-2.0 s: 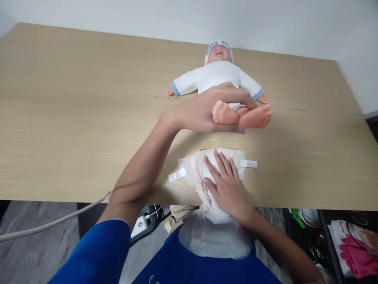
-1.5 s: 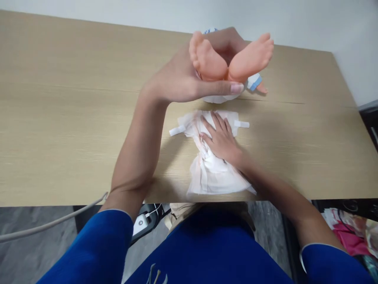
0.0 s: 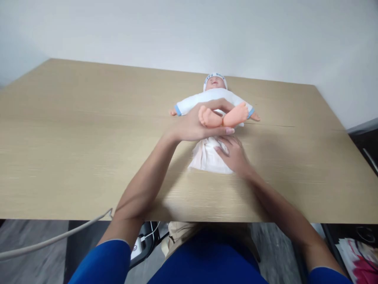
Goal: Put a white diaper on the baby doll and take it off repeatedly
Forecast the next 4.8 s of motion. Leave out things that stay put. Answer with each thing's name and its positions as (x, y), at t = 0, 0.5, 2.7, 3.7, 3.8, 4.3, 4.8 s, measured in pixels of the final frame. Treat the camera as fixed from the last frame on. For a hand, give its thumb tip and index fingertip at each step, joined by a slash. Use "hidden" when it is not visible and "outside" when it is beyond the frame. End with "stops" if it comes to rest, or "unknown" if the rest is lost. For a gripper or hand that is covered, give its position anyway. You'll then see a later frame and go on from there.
baby doll in white outfit: (215, 112) (217, 118) (213, 134) stops
white disposable diaper: (211, 153) (218, 160) (216, 122) (211, 138) (211, 137) (215, 138) (213, 141)
left hand: (234, 135)/(234, 119) (223, 164)/(226, 143) (209, 100)/(199, 112) (205, 118)/(202, 121) (204, 122)/(201, 119) (207, 116)/(208, 112) (236, 139)/(234, 130)
right hand: (217, 147)/(218, 138) (236, 146)/(229, 133) (228, 113)/(227, 115) (228, 138)/(221, 127) (229, 139)/(224, 128) (240, 137)/(240, 136) (237, 138)/(244, 143)

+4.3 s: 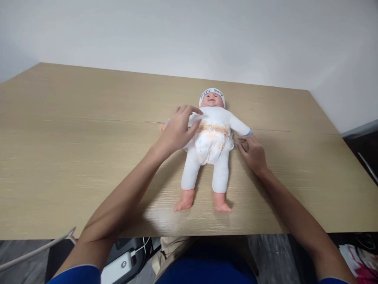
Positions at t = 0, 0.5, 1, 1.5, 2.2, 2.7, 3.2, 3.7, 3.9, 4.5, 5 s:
white disposable diaper: (211, 144) (209, 148) (208, 147) (207, 148) (210, 146) (208, 147) (206, 151) (206, 148) (206, 147) (208, 146) (208, 144)
left hand: (201, 123)/(203, 119) (232, 146)/(230, 136) (229, 146)/(230, 132) (230, 146)/(230, 121) (199, 136)/(201, 126) (182, 145)/(177, 145) (178, 137)/(178, 135) (187, 126)/(186, 124) (198, 127)/(196, 124) (198, 125)/(196, 118) (203, 165)/(202, 166)
right hand: (236, 143)/(237, 142) (234, 144)/(241, 149) (228, 131)/(233, 138) (228, 141)/(224, 132) (241, 139)/(234, 126) (192, 132)/(187, 118) (191, 142)/(188, 148) (196, 126)/(194, 129) (203, 124)/(208, 132) (202, 128)/(208, 133) (202, 177)/(201, 177)

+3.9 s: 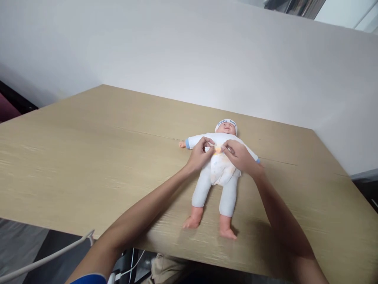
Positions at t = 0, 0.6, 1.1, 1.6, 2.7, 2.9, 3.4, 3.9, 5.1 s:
left hand: (215, 148)/(213, 146) (215, 147)/(213, 141) (217, 182)/(214, 184) (218, 182)/(209, 182) (215, 181)/(206, 171) (215, 181)/(208, 174) (218, 181)/(213, 177) (219, 182)/(216, 180) (220, 185)/(216, 179)
right hand: (221, 147)/(223, 154) (217, 150)/(222, 155) (213, 195)/(212, 195) (223, 185)/(223, 185) (229, 182)/(237, 182) (228, 182)/(232, 184) (226, 184)/(229, 188) (225, 182)/(228, 188) (225, 186)/(227, 186)

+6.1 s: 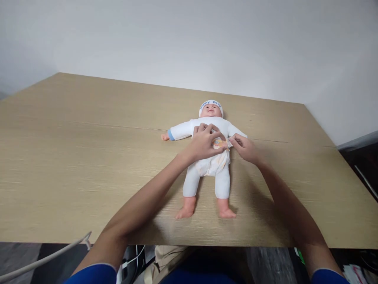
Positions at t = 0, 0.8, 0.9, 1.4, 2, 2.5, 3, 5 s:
baby doll in white outfit: (209, 148) (209, 148) (209, 148) (209, 148) (213, 161) outside outside outside
white disposable diaper: (211, 158) (211, 159) (212, 159) (211, 158) (214, 170) outside outside outside
left hand: (228, 148)/(225, 141) (225, 151)/(224, 141) (224, 151)/(224, 140) (205, 131)/(203, 120) (191, 144)/(191, 147) outside outside outside
right hand: (230, 140)/(233, 147) (229, 148)/(222, 148) (231, 155)/(221, 148) (246, 142)/(240, 133) (232, 147)/(230, 137) outside/(243, 259) (235, 254)/(226, 239) outside

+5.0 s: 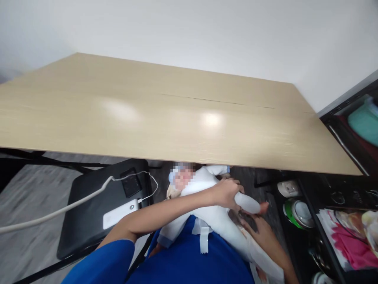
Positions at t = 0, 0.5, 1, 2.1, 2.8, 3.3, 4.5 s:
baby doll in white outfit: (213, 207) (200, 206) (201, 216) (202, 214) (207, 237) (208, 164) (207, 103)
white disposable diaper: (243, 238) (232, 198) (224, 171) (219, 172) stops
left hand: (242, 212)/(243, 198) (226, 223)/(235, 206) (233, 242)/(232, 219) (213, 224)/(221, 214) (157, 238)/(156, 215) (179, 152)/(178, 139) (190, 94)/(180, 93)

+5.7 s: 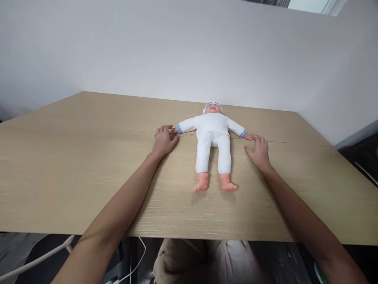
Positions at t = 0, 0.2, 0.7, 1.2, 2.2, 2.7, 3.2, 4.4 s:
baby doll in white outfit: (213, 136) (213, 136) (213, 136) (213, 136) (213, 136) (213, 136) (213, 136) (217, 127)
white disposable diaper: (235, 260) (235, 260) (235, 260) (241, 270) outside (220, 271) (212, 236) (214, 223)
left hand: (178, 136)/(173, 128) (177, 148)/(174, 140) outside/(220, 283) unknown
right hand: (246, 145)/(250, 135) (247, 179)/(248, 166) (275, 249)/(273, 249) (244, 250)/(240, 241) (240, 273)/(240, 250) (198, 229)/(202, 198) (197, 234)/(198, 205) (191, 189)/(197, 168)

